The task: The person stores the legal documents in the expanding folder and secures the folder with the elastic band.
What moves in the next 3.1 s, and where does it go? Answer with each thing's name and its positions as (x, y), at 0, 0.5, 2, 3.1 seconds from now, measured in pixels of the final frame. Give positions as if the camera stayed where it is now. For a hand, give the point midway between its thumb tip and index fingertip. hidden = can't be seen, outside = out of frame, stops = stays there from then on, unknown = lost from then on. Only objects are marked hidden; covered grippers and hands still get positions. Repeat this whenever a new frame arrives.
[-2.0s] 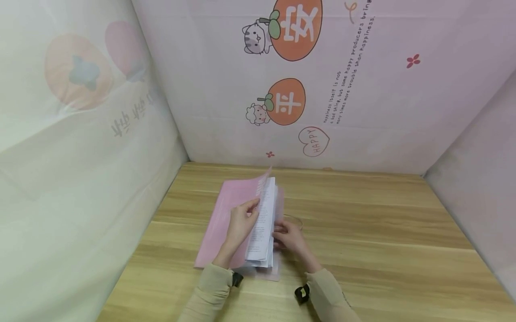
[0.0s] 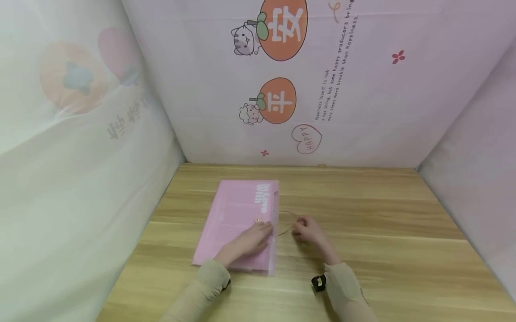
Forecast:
pink expanding folder: (240, 224) (243, 224) (273, 230) (272, 229)
left hand: (275, 235) (250, 231) (277, 237) (265, 237)

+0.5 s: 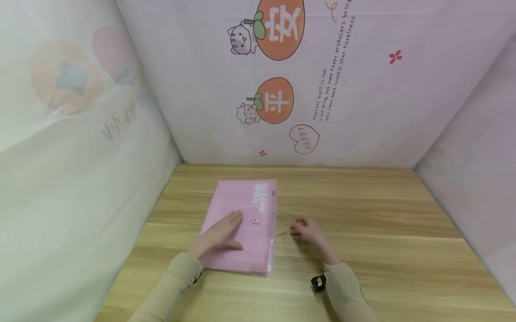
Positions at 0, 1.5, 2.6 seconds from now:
pink expanding folder: (240, 224) (270, 230) (269, 230)
left hand: (247, 232) (275, 237) (263, 238)

